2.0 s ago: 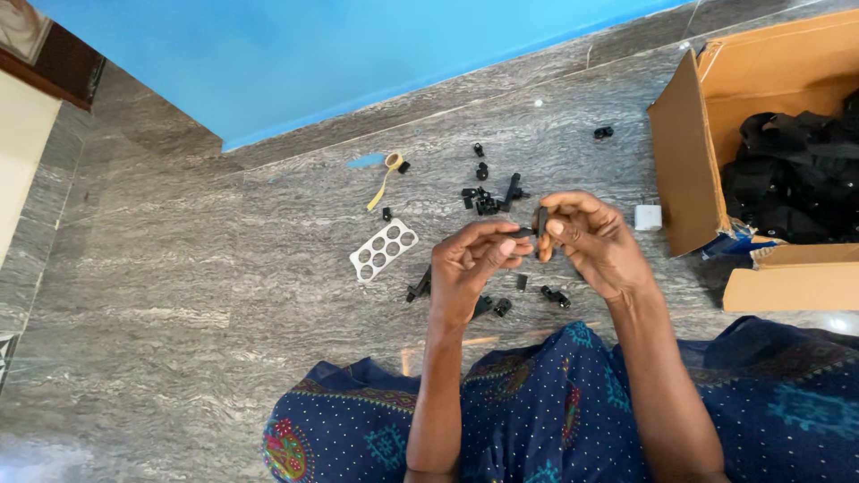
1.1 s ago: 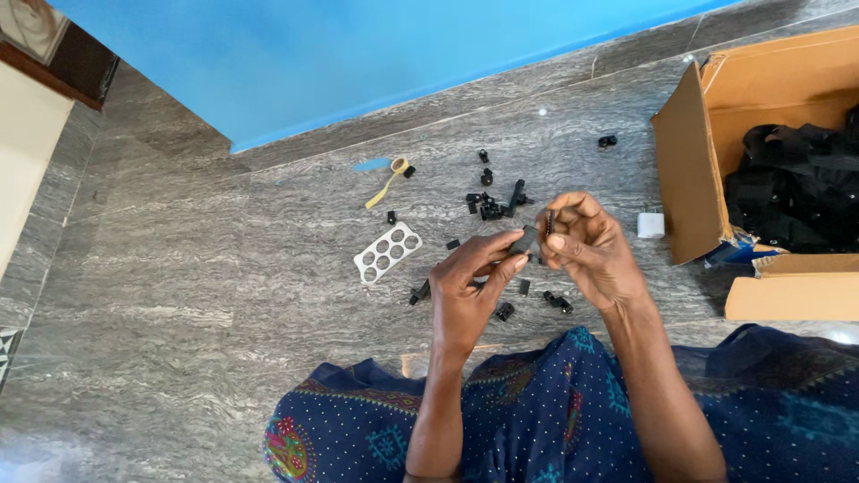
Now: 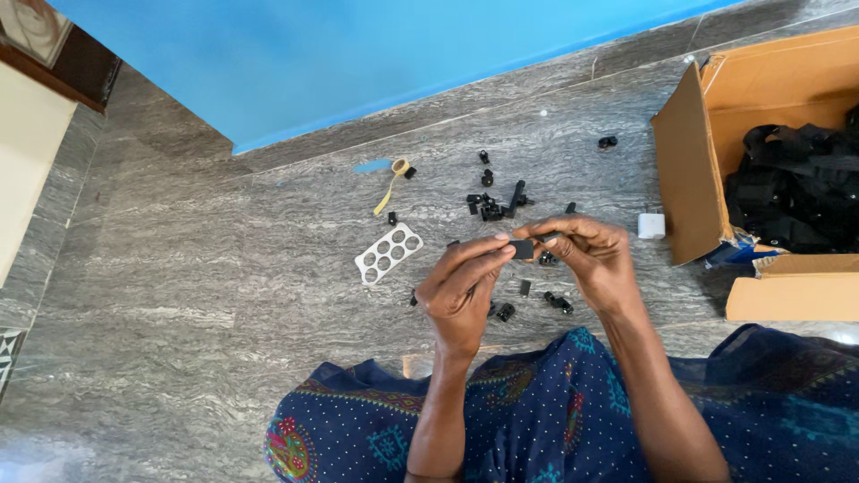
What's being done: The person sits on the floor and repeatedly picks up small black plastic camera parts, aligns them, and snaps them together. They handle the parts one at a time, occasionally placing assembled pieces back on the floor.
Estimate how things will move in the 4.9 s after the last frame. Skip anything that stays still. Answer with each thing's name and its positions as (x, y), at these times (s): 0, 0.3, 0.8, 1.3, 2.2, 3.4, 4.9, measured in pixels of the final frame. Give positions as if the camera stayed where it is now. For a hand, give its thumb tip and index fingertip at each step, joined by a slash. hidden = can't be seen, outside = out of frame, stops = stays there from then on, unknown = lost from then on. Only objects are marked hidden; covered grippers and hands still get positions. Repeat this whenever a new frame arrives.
black rectangular rubber pad: (521, 248) (520, 239) (519, 234) (524, 239) (530, 248) (531, 263) (507, 240)
black rectangular rubber pad: (548, 237) (528, 231) (516, 231) (522, 238) (521, 246) (528, 266) (525, 230)
left hand: (504, 259)/(508, 248) (505, 251)/(505, 239) (507, 247)/(502, 230) (512, 250)/(511, 229) (521, 263)/(520, 241) (544, 286)/(537, 241) (506, 254)/(504, 217)
right hand: (543, 240)/(535, 228) (532, 245)/(525, 227) (529, 247)/(526, 223) (529, 249)/(530, 231) (539, 253)/(535, 237) (550, 262)/(542, 243) (561, 229)/(552, 219)

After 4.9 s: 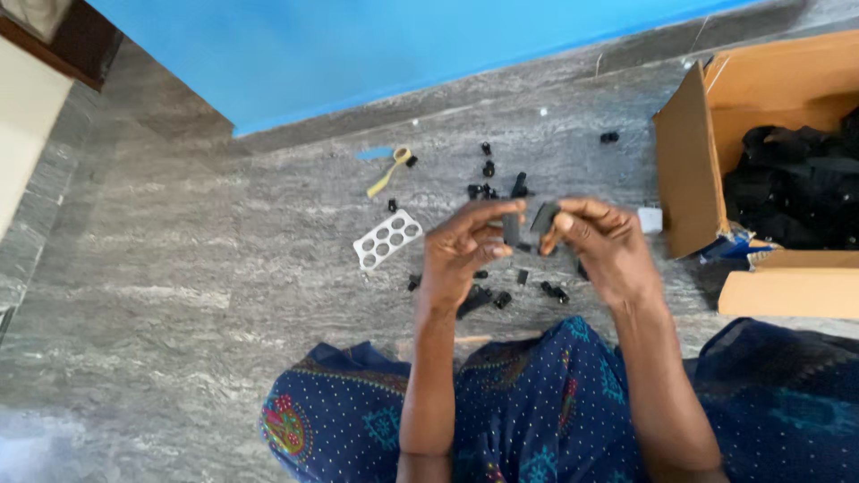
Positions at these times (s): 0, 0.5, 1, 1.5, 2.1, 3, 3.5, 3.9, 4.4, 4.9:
black rectangular rubber pad: (510, 229) (471, 208) (473, 202) (500, 209) (521, 225) (526, 222) (532, 223) (532, 224) (528, 225) (539, 211)
black rectangular rubber pad: (544, 219) (528, 242) stops
black rectangular rubber pad: (522, 278) (522, 278) (522, 270) (523, 215) (550, 218) (541, 216) (546, 214) (548, 215) (543, 216) (551, 203)
left hand: (509, 244)/(507, 206) (471, 220)/(463, 188) (476, 214)/(468, 189) (500, 224)/(494, 193) (521, 243)/(519, 206) (531, 242)/(525, 204) (542, 243)/(534, 206) (545, 245)/(539, 205) (548, 245)/(536, 203) (542, 229)/(536, 198)
right hand: (565, 220)/(556, 209) (534, 242)/(531, 232) (526, 286)/(528, 265) (538, 226)/(531, 213) (561, 230)/(558, 207) (549, 228)/(546, 211) (548, 223)/(541, 206) (546, 224)/(537, 207) (540, 224)/(533, 209) (547, 212)/(546, 205)

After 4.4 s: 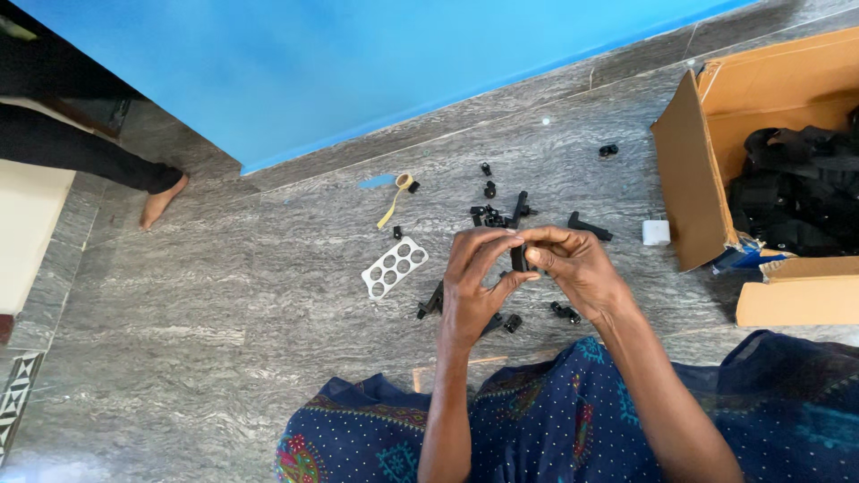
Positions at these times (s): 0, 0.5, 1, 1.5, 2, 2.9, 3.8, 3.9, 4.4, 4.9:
black rectangular rubber pad: (518, 258) (528, 243) (528, 240) (523, 242) (522, 247) (512, 245) (520, 248) stops
black rectangular rubber pad: (523, 258) (530, 243) (530, 240) (524, 243) (523, 248) (513, 246) (521, 249) stops
left hand: (538, 278)/(522, 238) (531, 262)/(522, 232) (520, 251)/(519, 229) (525, 256)/(524, 225) (528, 263)/(519, 233) (510, 261)/(504, 236) (523, 268)/(518, 235) stops

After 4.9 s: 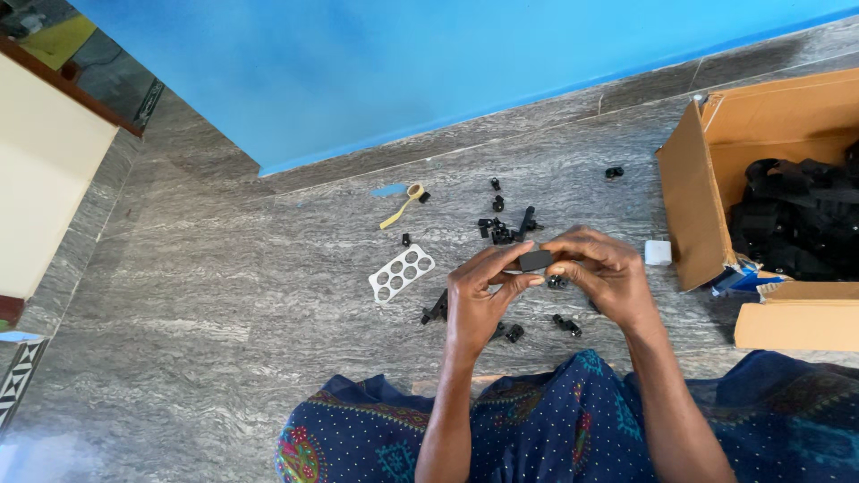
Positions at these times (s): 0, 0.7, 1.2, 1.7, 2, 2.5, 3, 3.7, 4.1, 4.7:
black rectangular rubber pad: (536, 260) (534, 265) (537, 266) (528, 265) (536, 264) (539, 260) (523, 257) (514, 245) (521, 302) (529, 311)
black rectangular rubber pad: (537, 260) (535, 265) (537, 266) (528, 265) (536, 264) (540, 261) (524, 258) (515, 245) (521, 302) (529, 311)
left hand: (534, 278)/(530, 246) (536, 282)/(531, 250) (538, 284)/(532, 254) (521, 268)/(522, 250) (525, 265)/(531, 251) (531, 269)/(530, 249) (529, 266)/(526, 246) (519, 253)/(515, 227) (503, 254)/(505, 242) (515, 297)/(518, 292)
right hand: (552, 271)/(547, 248) (554, 272)/(545, 254) (554, 275)/(546, 253) (554, 281)/(550, 251) (555, 280)/(555, 255) (552, 270)/(553, 252) (544, 260)/(542, 253) (535, 253)/(535, 234) (525, 303)/(525, 296) (543, 290)/(535, 280)

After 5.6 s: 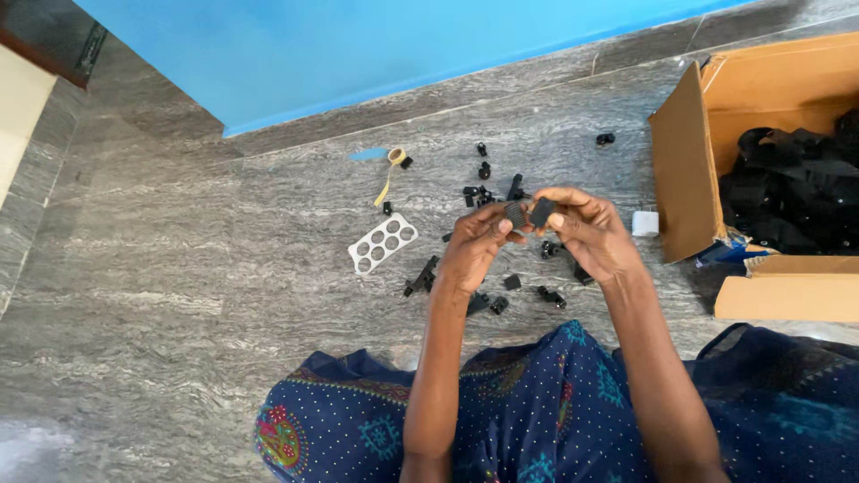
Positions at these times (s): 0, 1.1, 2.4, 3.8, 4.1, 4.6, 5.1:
black rectangular rubber pad: (542, 212) (535, 236) (527, 264) (528, 279) (516, 281) (530, 284) (525, 292)
black rectangular rubber pad: (515, 216) (528, 220) (528, 241) (534, 238) (524, 236) (525, 242) (523, 246)
left hand: (509, 224)/(521, 209) (523, 236)/(521, 211) (528, 255)/(522, 230) (538, 256)/(535, 217) (525, 251)/(524, 217) (526, 257)/(523, 224) (523, 262)/(522, 231)
right hand: (553, 220)/(541, 197) (543, 229)/(537, 206) (541, 252)/(538, 226) (545, 234)/(550, 219) (533, 240)/(537, 221) (542, 253)/(542, 226) (539, 257)/(538, 232)

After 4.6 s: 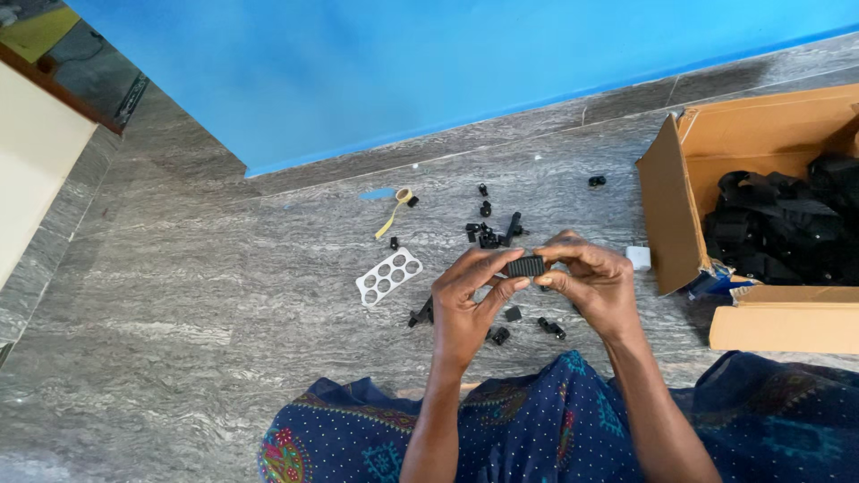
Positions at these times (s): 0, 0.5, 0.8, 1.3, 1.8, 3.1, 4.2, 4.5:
black rectangular rubber pad: (525, 267) (523, 270) (521, 275) (523, 272) (532, 270) (536, 272) (520, 257) (557, 234)
black rectangular rubber pad: (523, 267) (522, 270) (519, 275) (521, 272) (530, 271) (534, 273) (519, 257) (557, 234)
left hand: (525, 283)/(521, 252) (522, 287)/(520, 258) (517, 292)/(520, 263) (516, 286)/(516, 259) (524, 287)/(520, 261) (524, 283)/(525, 261) (522, 264)/(516, 250) (496, 267)/(494, 257)
right hand: (539, 280)/(539, 255) (537, 284)/(536, 260) (534, 291)/(529, 259) (530, 289)/(524, 260) (539, 278)/(537, 261) (539, 277)/(540, 258) (529, 269)/(530, 252) (562, 245)/(567, 231)

